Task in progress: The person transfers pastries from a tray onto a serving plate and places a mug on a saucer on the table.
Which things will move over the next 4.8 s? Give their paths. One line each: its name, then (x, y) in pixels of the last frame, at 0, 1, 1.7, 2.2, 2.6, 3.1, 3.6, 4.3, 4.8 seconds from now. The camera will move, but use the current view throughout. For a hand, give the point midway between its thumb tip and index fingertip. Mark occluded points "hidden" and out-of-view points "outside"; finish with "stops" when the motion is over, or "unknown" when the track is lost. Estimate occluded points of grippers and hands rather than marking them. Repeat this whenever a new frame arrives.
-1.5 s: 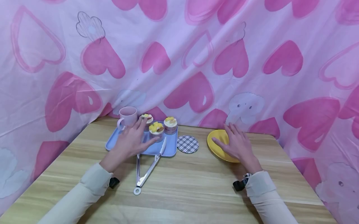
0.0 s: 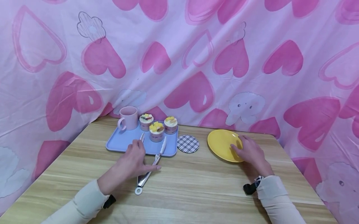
white-tipped metal tongs: (149, 162) (146, 157) (143, 155) (140, 151) (140, 149) (141, 145) (140, 143) stops
left hand: (150, 157) (144, 160) (140, 159) (137, 152) (138, 150) (139, 145) (139, 144) (139, 145) (141, 145)
right hand: (237, 142) (245, 144) (243, 144) (243, 143) (244, 143) (246, 143) stops

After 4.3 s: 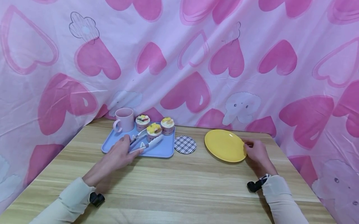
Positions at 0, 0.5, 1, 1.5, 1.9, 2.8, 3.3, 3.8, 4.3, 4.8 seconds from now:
white-tipped metal tongs: (137, 145) (139, 144) (144, 144) (149, 142) (157, 140) (170, 137) (176, 136) (183, 137) (190, 137) (194, 136)
cupcake with yellow fruit and brown stick: (154, 133) (157, 132) (163, 132) (169, 131) (176, 129) (189, 128) (195, 128) (201, 129) (208, 130) (211, 129)
left hand: (136, 147) (138, 147) (144, 147) (150, 145) (157, 144) (171, 138) (178, 136) (184, 140) (191, 140) (196, 139)

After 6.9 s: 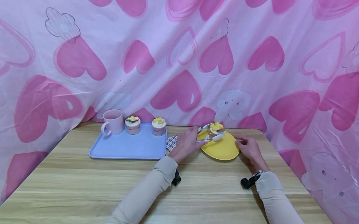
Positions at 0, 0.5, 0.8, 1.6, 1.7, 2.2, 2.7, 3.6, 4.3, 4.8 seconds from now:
white-tipped metal tongs: (201, 136) (202, 136) (202, 135) (192, 134) (190, 133) (182, 136) (176, 138) (155, 139) (144, 136) (145, 136)
left hand: (203, 138) (203, 138) (203, 137) (195, 136) (193, 136) (184, 140) (178, 140) (156, 140) (144, 135) (145, 138)

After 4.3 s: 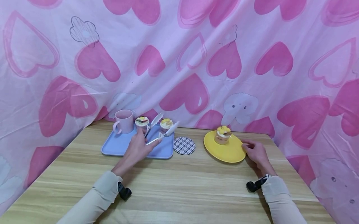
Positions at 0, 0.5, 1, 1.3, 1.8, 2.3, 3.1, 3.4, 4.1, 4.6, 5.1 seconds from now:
white-tipped metal tongs: (153, 135) (153, 135) (154, 136) (153, 136) (153, 135) (152, 134) (163, 135) (167, 136) (175, 136) (184, 138) (191, 140)
cream cupcake with yellow topping: (167, 127) (167, 127) (167, 127) (166, 126) (167, 126) (166, 124) (178, 126) (183, 127) (191, 127) (200, 130) (208, 133)
left hand: (153, 134) (154, 137) (154, 136) (153, 136) (154, 137) (152, 135) (163, 139) (167, 140) (176, 140) (185, 140) (192, 143)

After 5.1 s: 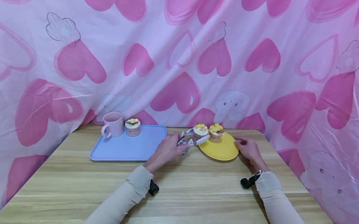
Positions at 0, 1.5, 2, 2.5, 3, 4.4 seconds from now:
white-tipped metal tongs: (185, 140) (196, 146) (198, 148) (209, 151) (213, 150) (205, 153)
cream cupcake with yellow topping: (201, 133) (212, 141) (215, 143) (224, 147) (228, 145) (225, 146)
left hand: (186, 144) (197, 151) (200, 151) (209, 155) (214, 154) (207, 154)

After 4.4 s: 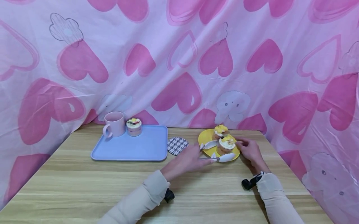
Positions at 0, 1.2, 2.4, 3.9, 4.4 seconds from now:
white-tipped metal tongs: (206, 154) (186, 144) (164, 140) (131, 136) (123, 134)
left hand: (207, 155) (188, 149) (166, 145) (132, 139) (122, 137)

